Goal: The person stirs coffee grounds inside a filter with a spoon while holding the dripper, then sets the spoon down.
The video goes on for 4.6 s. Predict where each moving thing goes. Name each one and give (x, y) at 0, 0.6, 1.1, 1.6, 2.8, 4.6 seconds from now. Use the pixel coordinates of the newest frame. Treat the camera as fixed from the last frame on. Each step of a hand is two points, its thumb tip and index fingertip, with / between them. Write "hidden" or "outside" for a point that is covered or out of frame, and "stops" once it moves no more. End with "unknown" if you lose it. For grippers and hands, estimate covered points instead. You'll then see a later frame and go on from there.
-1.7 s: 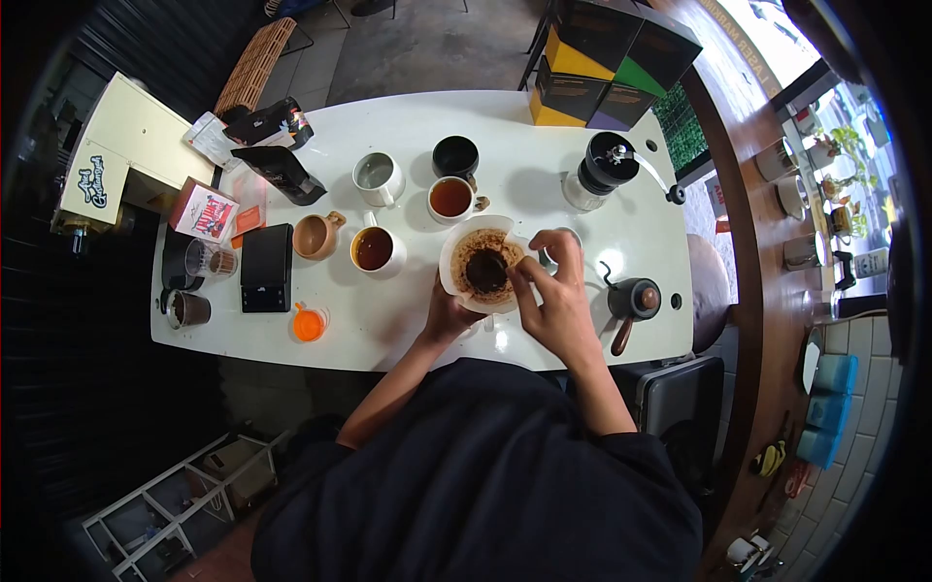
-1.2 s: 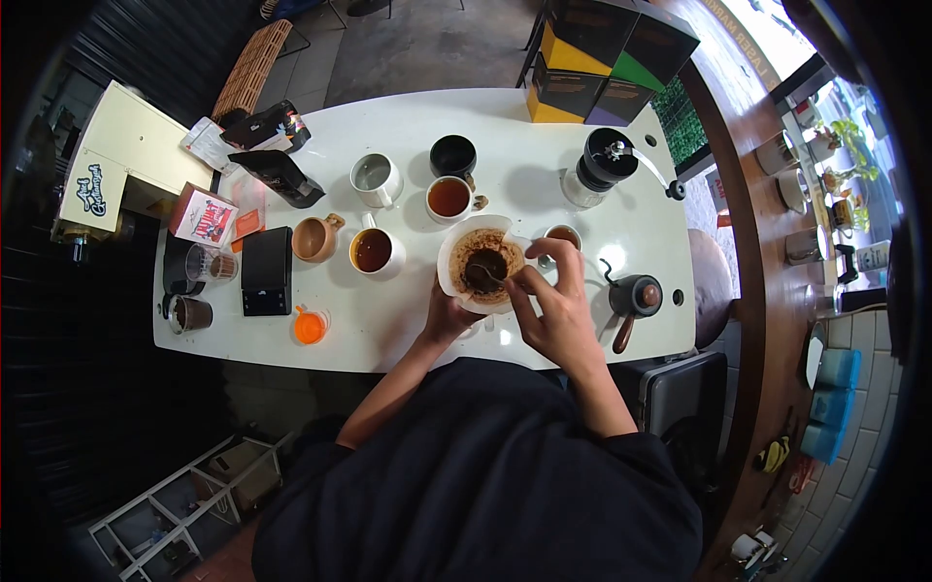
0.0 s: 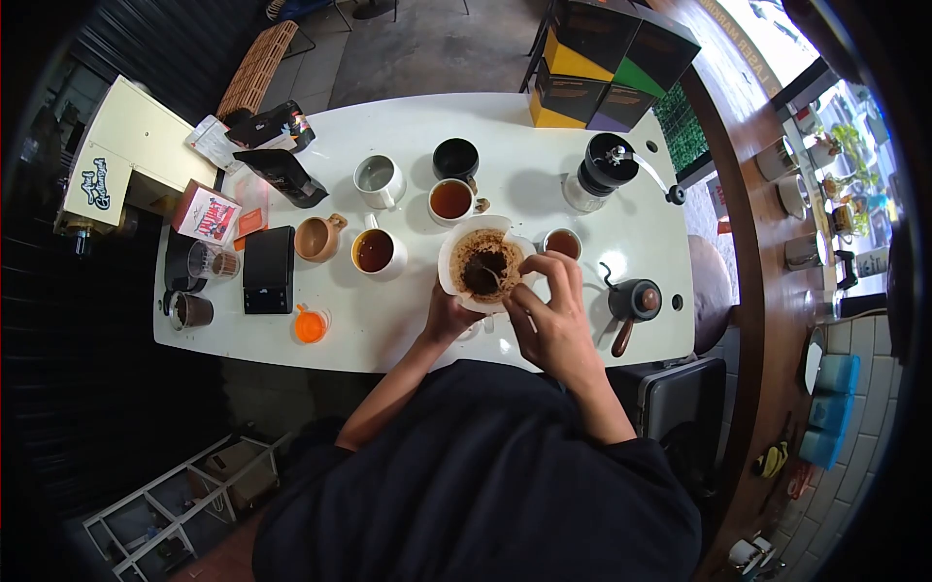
right hand: (506, 305)/(511, 294) (521, 287)/(526, 276) (506, 295)/(510, 286) (502, 303)/(504, 292) (510, 311)/(513, 301) (510, 308)/(514, 299)

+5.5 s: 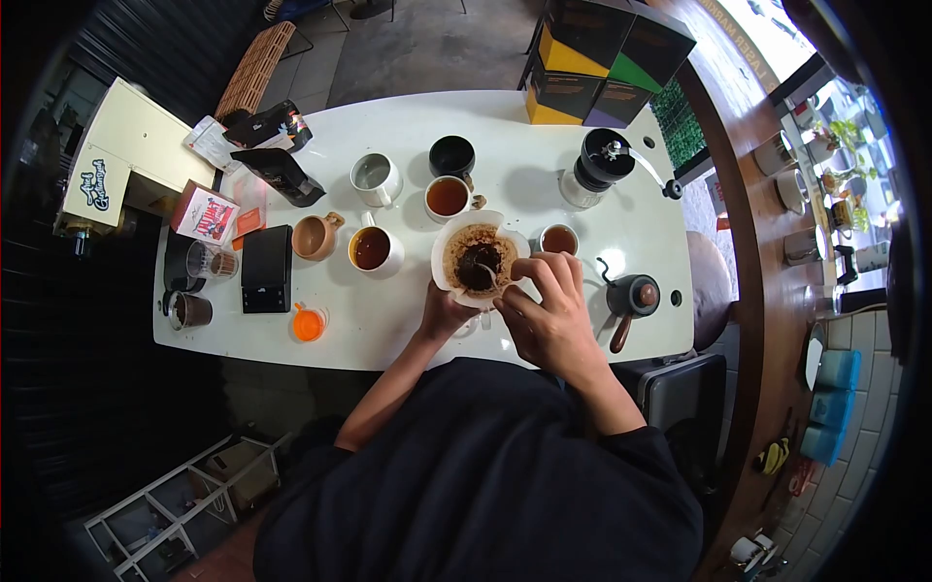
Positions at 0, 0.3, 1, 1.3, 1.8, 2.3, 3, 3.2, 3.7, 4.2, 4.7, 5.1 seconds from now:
small metal spoon: (491, 278) (494, 270) (484, 286) (495, 267) (486, 280) (499, 274) (484, 282) (493, 265) (486, 277) (494, 257) (484, 279) (503, 265)
right hand: (501, 306)/(503, 296) (501, 289)/(501, 275) (498, 321)/(497, 309) (503, 294)/(505, 280) (499, 314)/(497, 300) (508, 294)/(507, 280) (498, 306)/(497, 295) (506, 291)/(505, 279) (497, 307)/(499, 297) (502, 283)/(503, 272) (499, 301)/(501, 290) (508, 285)/(508, 270)

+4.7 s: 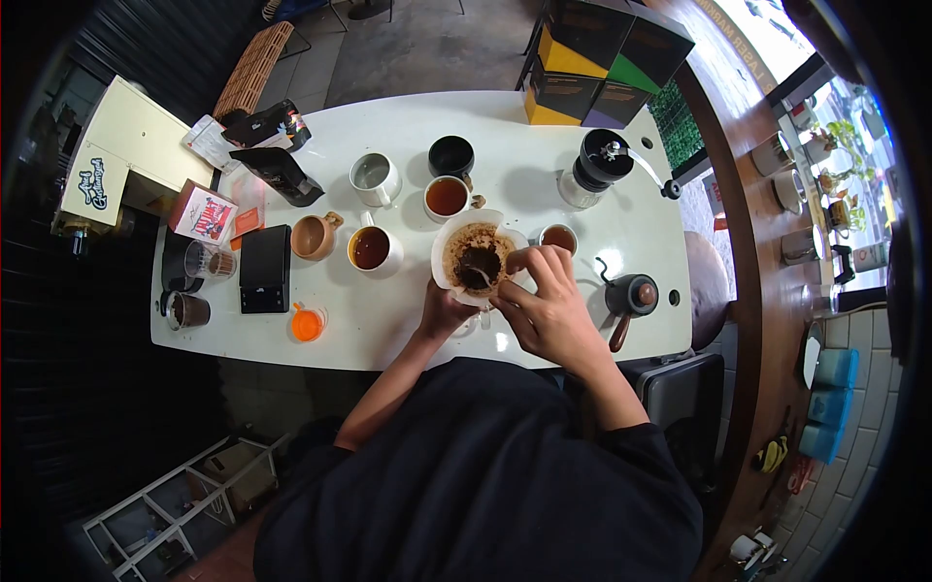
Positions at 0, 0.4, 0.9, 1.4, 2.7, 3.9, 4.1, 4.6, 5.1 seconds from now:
small metal spoon: (485, 278) (503, 264) (491, 276) (504, 269) (489, 277) (492, 270) (504, 269) (491, 278) (502, 269)
right hand: (499, 300)/(502, 289) (509, 284)/(509, 269) (505, 301)/(508, 291) (509, 284)/(509, 270) (501, 300)/(504, 287) (506, 295)/(502, 280) (510, 287)/(510, 272) (502, 311)/(504, 298) (508, 289)/(508, 279)

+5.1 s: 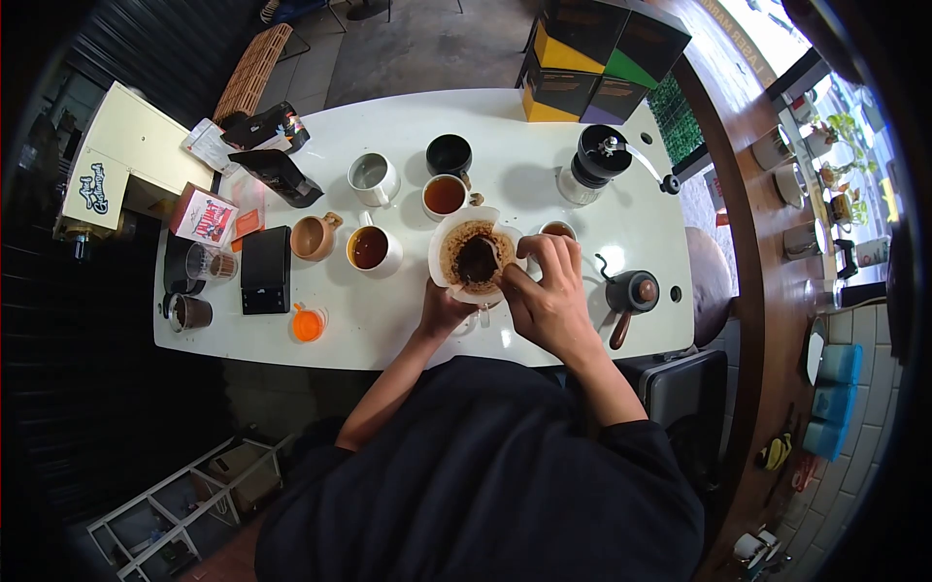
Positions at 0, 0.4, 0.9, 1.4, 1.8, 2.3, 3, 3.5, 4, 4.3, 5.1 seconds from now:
small metal spoon: (498, 266) (483, 275) (493, 261) (481, 273) (495, 265) (491, 264) (493, 256) (488, 263) (489, 258) (501, 262) (485, 275)
right hand: (504, 287)/(504, 277) (497, 304)/(497, 293) (498, 291)/(498, 279) (491, 296)/(491, 282) (502, 291)/(502, 280) (499, 285)/(499, 275) (500, 274)/(504, 268) (499, 271)/(503, 266) (497, 272)/(502, 267) (505, 275)/(509, 267) (500, 299)/(506, 291)

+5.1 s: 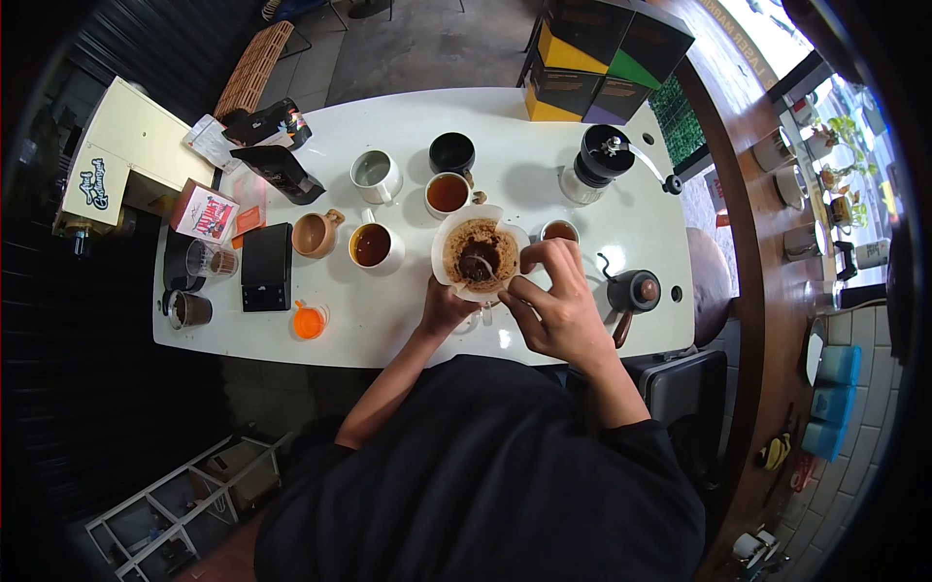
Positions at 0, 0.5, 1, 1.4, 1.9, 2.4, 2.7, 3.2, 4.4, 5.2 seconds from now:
small metal spoon: (491, 272) (494, 264) (493, 262) (487, 274) (495, 258) (488, 271) (505, 259) (494, 271) (495, 270) (479, 266)
right hand: (505, 297)/(511, 288) (505, 286)/(501, 274) (504, 289)/(499, 276) (501, 298)/(501, 287) (506, 284)/(503, 272) (503, 290)/(503, 279) (512, 273)/(512, 264) (513, 287)/(514, 277) (519, 300)/(508, 288) (485, 289)/(491, 280)

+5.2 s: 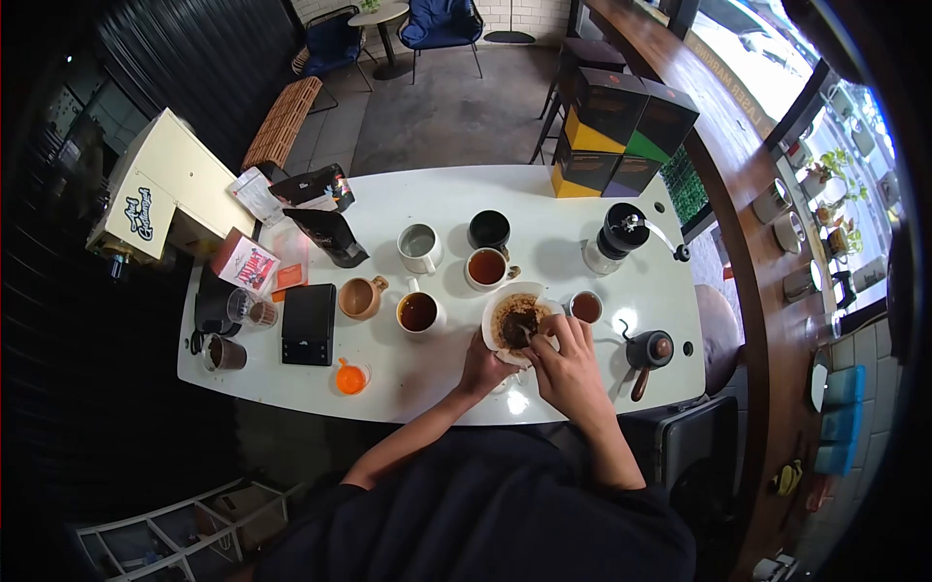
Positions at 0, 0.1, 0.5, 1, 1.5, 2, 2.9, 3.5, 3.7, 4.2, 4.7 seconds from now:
right hand: (530, 353)/(536, 345) (536, 350)/(542, 342) (556, 349)/(555, 340) (549, 354)/(549, 344) (554, 343)/(554, 333) (542, 357)/(545, 346) (545, 339)/(547, 332) stops

